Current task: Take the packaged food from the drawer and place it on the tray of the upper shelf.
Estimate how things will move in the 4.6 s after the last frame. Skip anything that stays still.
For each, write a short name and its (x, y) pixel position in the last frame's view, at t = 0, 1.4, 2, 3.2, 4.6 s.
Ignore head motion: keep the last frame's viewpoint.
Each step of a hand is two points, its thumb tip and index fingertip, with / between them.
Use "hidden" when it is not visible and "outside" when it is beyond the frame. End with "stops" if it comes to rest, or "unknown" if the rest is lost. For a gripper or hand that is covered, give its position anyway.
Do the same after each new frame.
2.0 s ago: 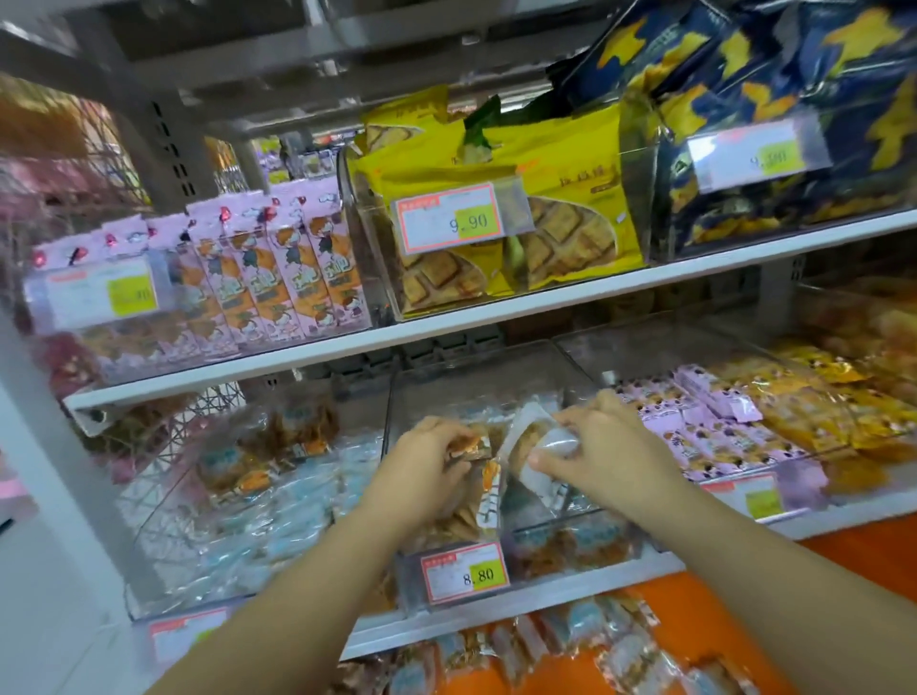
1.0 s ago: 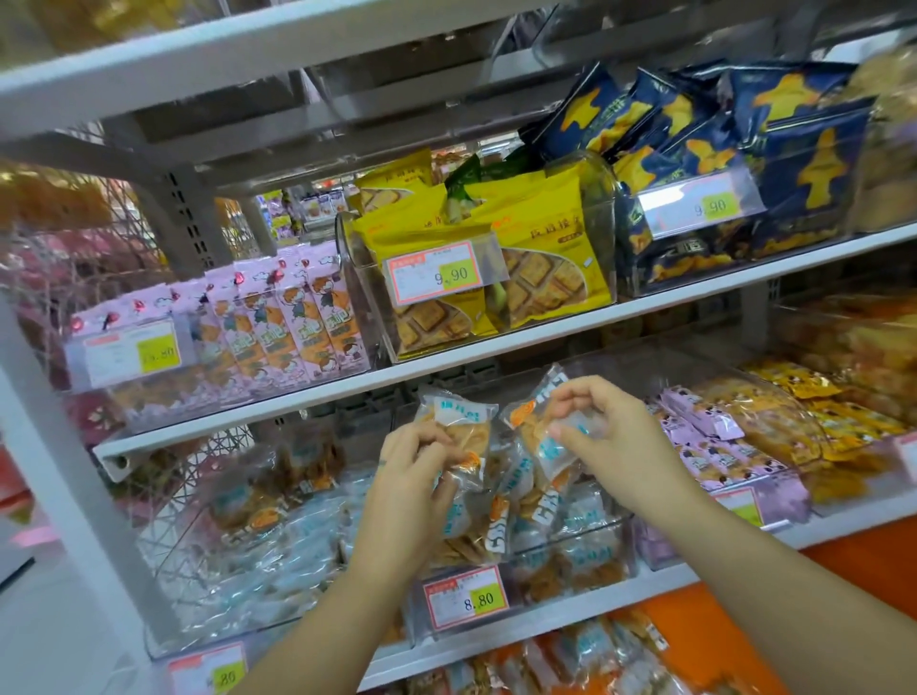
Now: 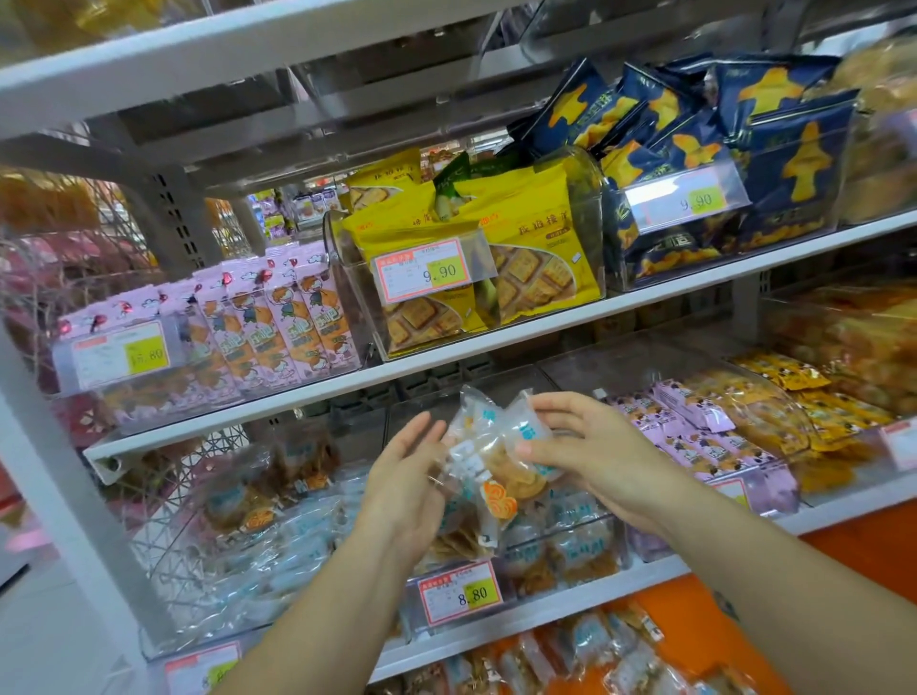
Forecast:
clear snack packet with teal label: (470, 437) (284, 477) (290, 468) (283, 478) (293, 477)
clear snack packet with teal label: (516, 456) (290, 477) (292, 469) (285, 480) (293, 480)
left hand: (453, 444)/(439, 413) (278, 495)/(257, 459) (241, 524)/(246, 468) (239, 539)/(262, 487) (350, 474)/(363, 455)
right hand: (512, 451)/(516, 409) (278, 489)/(280, 434) (297, 471)/(286, 433) (308, 486)/(280, 436) (465, 476)/(459, 464)

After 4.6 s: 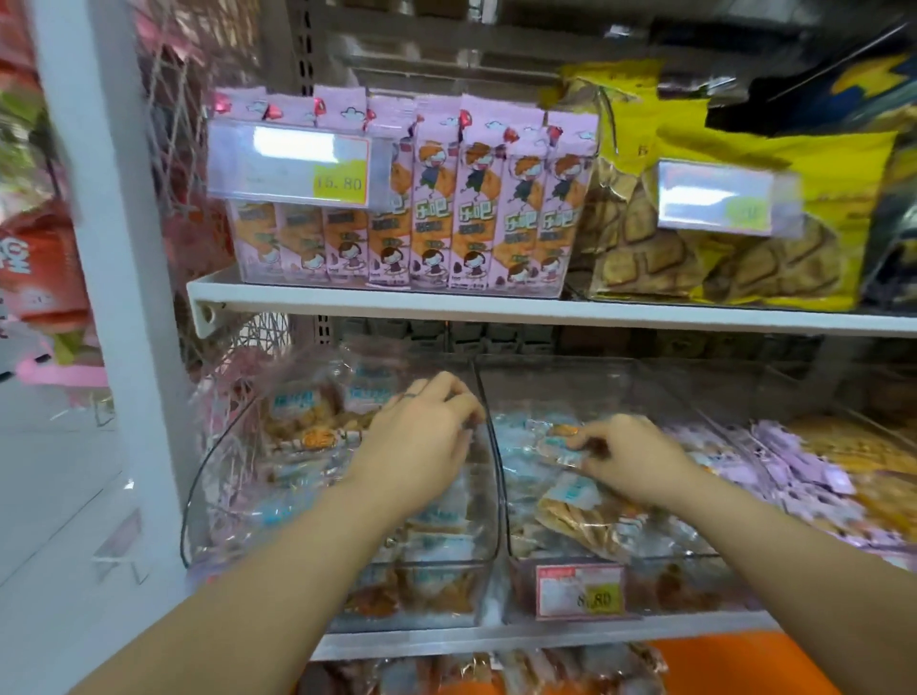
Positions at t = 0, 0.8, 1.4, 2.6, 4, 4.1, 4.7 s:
clear snack packet with teal label: (587, 519) (597, 512) (523, 404) (513, 403) (424, 410) (431, 397) (462, 357)
clear snack packet with teal label: (559, 441) (584, 406) (561, 388) (522, 400) (429, 413) (436, 399) (463, 356)
clear snack packet with teal label: hidden hidden hidden (636, 456) (446, 420) (451, 405) (467, 356)
left hand: (471, 418)/(485, 401) (607, 526)/(586, 444) (544, 417)/(559, 406) (516, 384)/(484, 352) (438, 425)/(385, 323) (438, 399)/(396, 338) (453, 381)/(424, 319)
right hand: (579, 459)/(565, 442) (613, 410)/(608, 409) (577, 409)/(549, 396) (635, 449)/(612, 411) (439, 432)/(448, 371) (443, 407)/(456, 352) (443, 360)/(455, 323)

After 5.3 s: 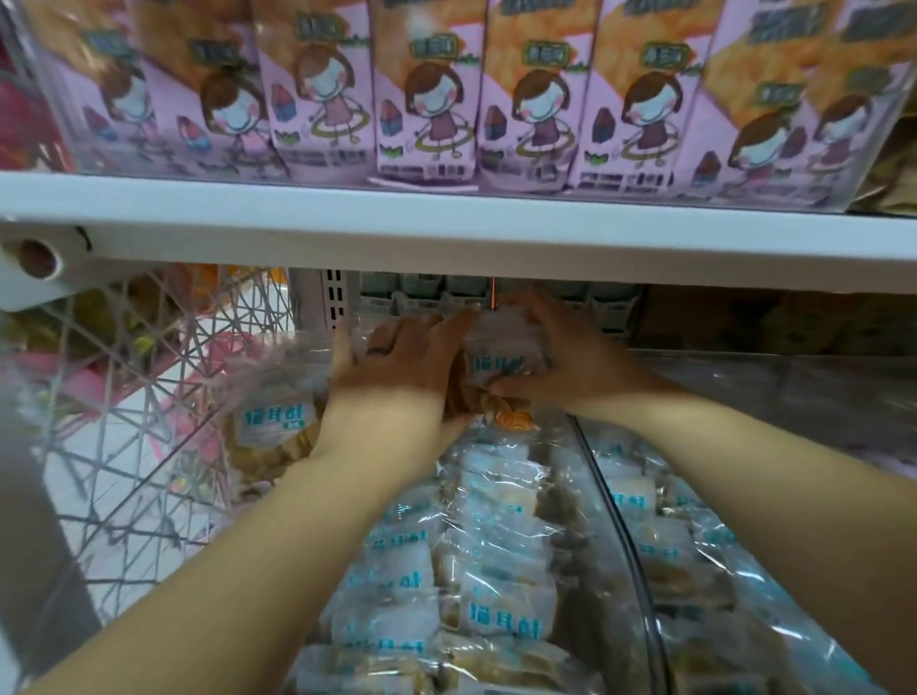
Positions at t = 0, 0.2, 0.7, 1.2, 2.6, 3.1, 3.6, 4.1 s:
clear snack packet with teal label: (502, 378) (503, 376) (502, 383) (498, 385) hidden (486, 385) (481, 402) (467, 415)
clear snack packet with teal label: hidden hidden hidden hidden (527, 505) (458, 596) (385, 420) (392, 424)
left hand: (466, 428)/(454, 319) (461, 424)/(440, 347) (461, 422)/(444, 353) (472, 434)/(454, 340) (536, 418)/(540, 462) (518, 502)/(448, 510) (375, 445)/(417, 384) (364, 490)/(393, 413)
right hand: (489, 388)/(488, 301) (501, 404)/(490, 301) (507, 391)/(487, 328) (584, 404)/(566, 350) (617, 528)/(582, 481) (492, 615)/(445, 385) (498, 424)/(489, 326) (477, 427)/(442, 378)

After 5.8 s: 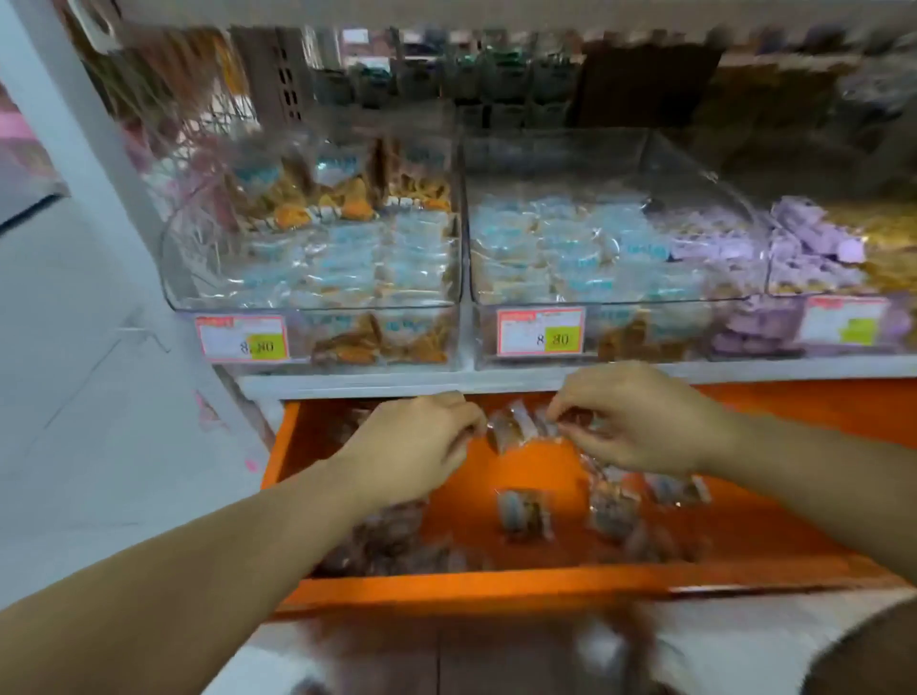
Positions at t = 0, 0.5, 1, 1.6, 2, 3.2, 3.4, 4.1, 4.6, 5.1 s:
bunch of clear snack packets: (524, 513) (538, 499) (535, 514) (537, 495) (540, 484) (511, 499) (508, 494) (495, 489) (634, 208) (620, 234)
bunch of clear snack packets: (612, 502) (615, 493) (617, 498) (573, 523) (570, 530) (570, 530) (572, 516) (622, 442) (738, 194) (752, 233)
left hand: (461, 432)/(476, 426) (525, 484)/(523, 469) (552, 519)/(524, 498) (547, 537)/(534, 457) (532, 523)/(556, 488) (501, 515)/(501, 503) (495, 511)/(499, 498) (492, 476)/(486, 452) (593, 231)/(573, 221) (564, 261)/(557, 200)
right hand: (557, 430)/(547, 432) (613, 496)/(605, 459) (621, 513)/(612, 445) (577, 543)/(559, 470) (580, 525)/(581, 520) (579, 526)/(564, 513) (580, 510)/(573, 503) (638, 440)/(634, 420) (728, 179)/(742, 228) (748, 197)/(761, 209)

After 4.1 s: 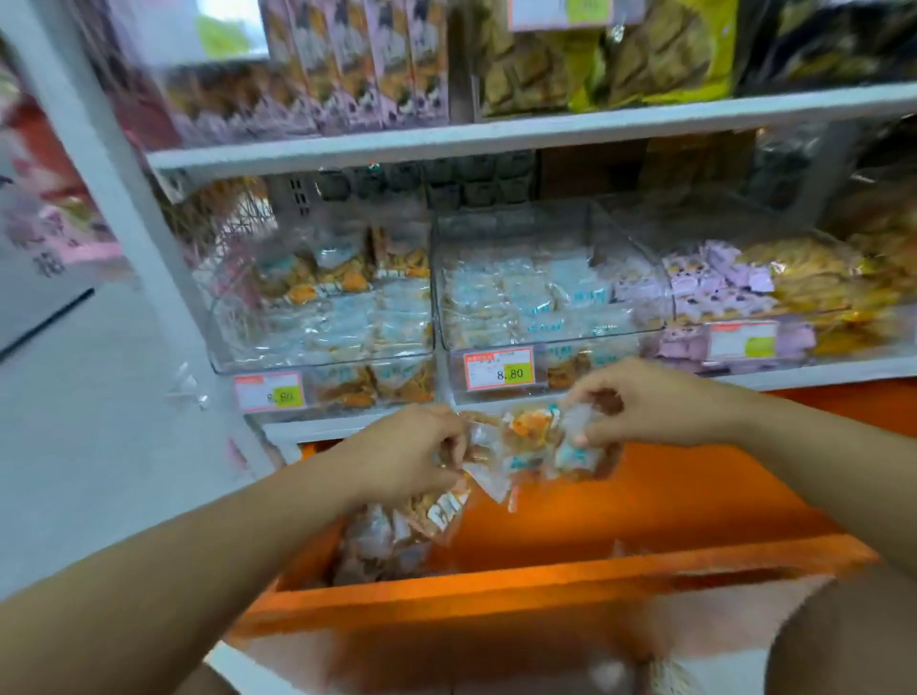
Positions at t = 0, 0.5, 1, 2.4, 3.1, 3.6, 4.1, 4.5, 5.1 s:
bunch of clear snack packets: (456, 480) (510, 288) (517, 301) (611, 225) (484, 248) (482, 256) (538, 235) (538, 228) (513, 269)
bunch of clear snack packets: (552, 440) (610, 255) (637, 278) hidden (591, 267) (591, 267) hidden hidden hidden
clear snack packet with teal label: hidden hidden hidden hidden (617, 274) (626, 228) (538, 245) (537, 238) (513, 275)
left hand: (463, 480)/(457, 461) (522, 286)/(505, 280) (511, 308)/(503, 262) (622, 254)/(545, 137) (487, 256)/(430, 225) (480, 261)/(431, 230) (550, 252)/(503, 214) (532, 221)/(501, 211) (505, 294)/(487, 243)
right hand: (567, 439)/(566, 425) (610, 242)/(626, 275) (634, 252)/(651, 258) (637, 197)/(636, 216) (626, 286)/(609, 250) (626, 211)/(630, 239) (579, 242)/(554, 205) (553, 247)/(561, 183) (532, 297)/(506, 266)

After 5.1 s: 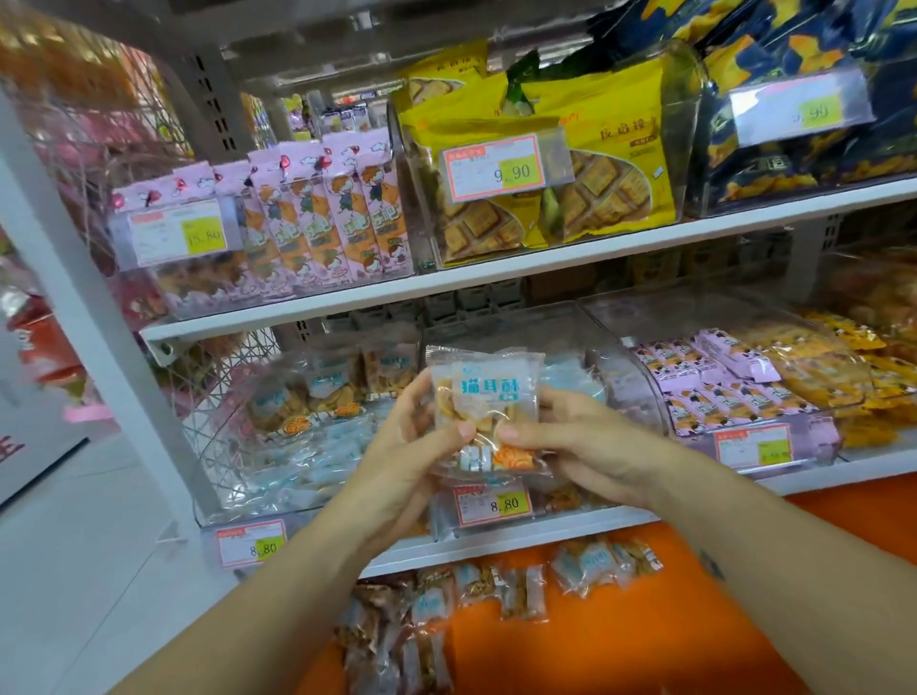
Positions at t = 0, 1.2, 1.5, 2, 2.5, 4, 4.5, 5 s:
bunch of clear snack packets: (486, 410) (455, 340) (454, 345) (439, 348) (439, 348) hidden hidden hidden
clear snack packet with teal label: (487, 414) (457, 342) (457, 346) (442, 351) (442, 351) hidden hidden hidden
clear snack packet with teal label: hidden (503, 405) (503, 405) (503, 405) (501, 361) (452, 350) (472, 352) (453, 358)
left hand: (479, 439)/(462, 378) (421, 377)/(427, 362) (422, 377)/(428, 363) (421, 377)/(427, 363) (433, 366)/(436, 345) (437, 357)/(432, 357) (423, 381)/(426, 369) (425, 380)/(426, 370)
right hand: (503, 445)/(480, 404) (458, 364)/(465, 329) (457, 359)/(457, 346) (472, 377)/(469, 351) (509, 351)/(502, 361) (472, 361)/(477, 346) (480, 347)/(485, 346) (466, 368)/(450, 334)

